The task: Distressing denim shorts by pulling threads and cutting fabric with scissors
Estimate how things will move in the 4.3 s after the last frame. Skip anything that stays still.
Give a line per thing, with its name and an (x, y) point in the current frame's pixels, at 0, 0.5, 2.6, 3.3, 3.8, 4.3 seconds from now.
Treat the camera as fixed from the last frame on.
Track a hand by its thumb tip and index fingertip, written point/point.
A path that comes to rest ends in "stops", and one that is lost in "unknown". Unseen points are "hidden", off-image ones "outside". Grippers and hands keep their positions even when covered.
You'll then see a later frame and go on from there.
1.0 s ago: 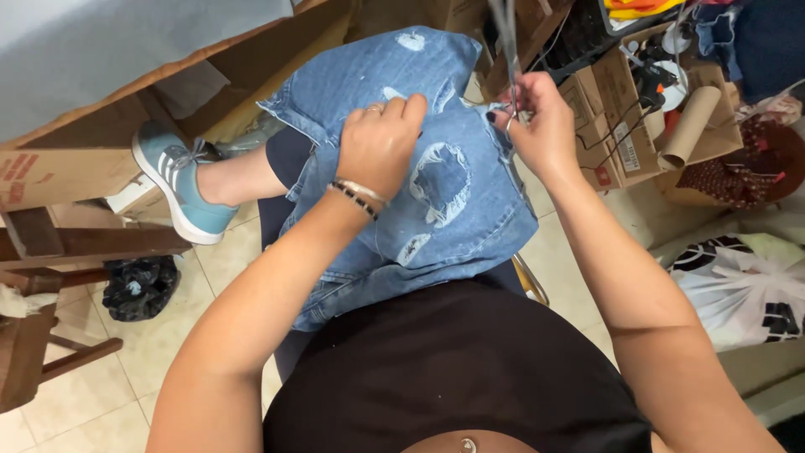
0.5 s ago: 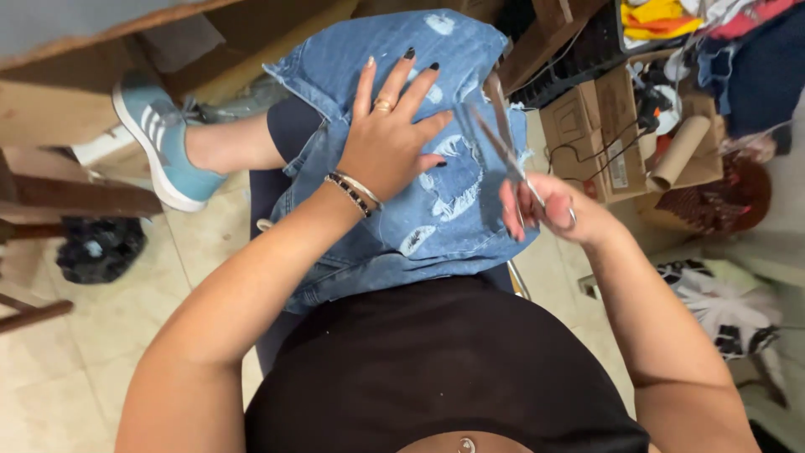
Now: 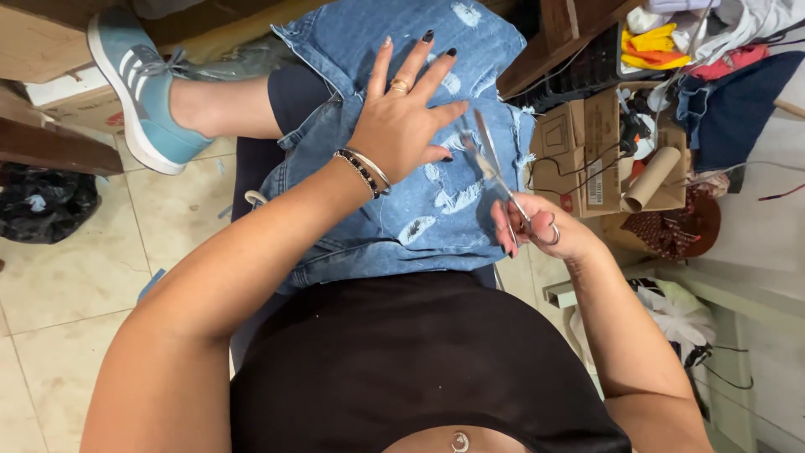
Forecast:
distressed blue denim shorts: (402, 145) (401, 147) (406, 145) (401, 148) (388, 141) (383, 147)
left hand: (445, 158)/(463, 108) (444, 159)/(463, 107) (438, 185)/(443, 134) (430, 112)/(431, 98) (400, 180)/(390, 83) (395, 192)/(375, 79)
right hand: (553, 217)/(505, 230) (567, 206)/(512, 227) outside (539, 96)/(545, 87) (522, 88)/(449, 93) (554, 53)/(546, 30)

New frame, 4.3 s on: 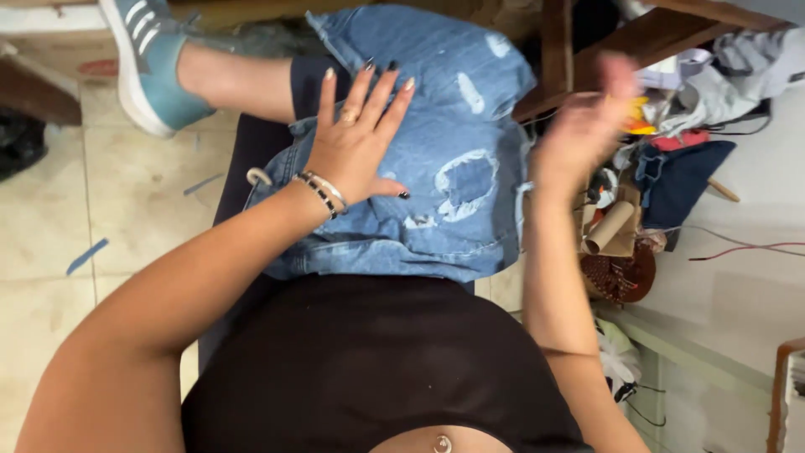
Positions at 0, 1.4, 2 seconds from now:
distressed blue denim shorts: (402, 151) (399, 167) (402, 165)
left hand: (403, 197)/(410, 86) (398, 243)/(395, 242) (388, 250)/(382, 233)
right hand: (583, 98)/(579, 77) (492, 207)/(504, 167) (461, 255)/(460, 245)

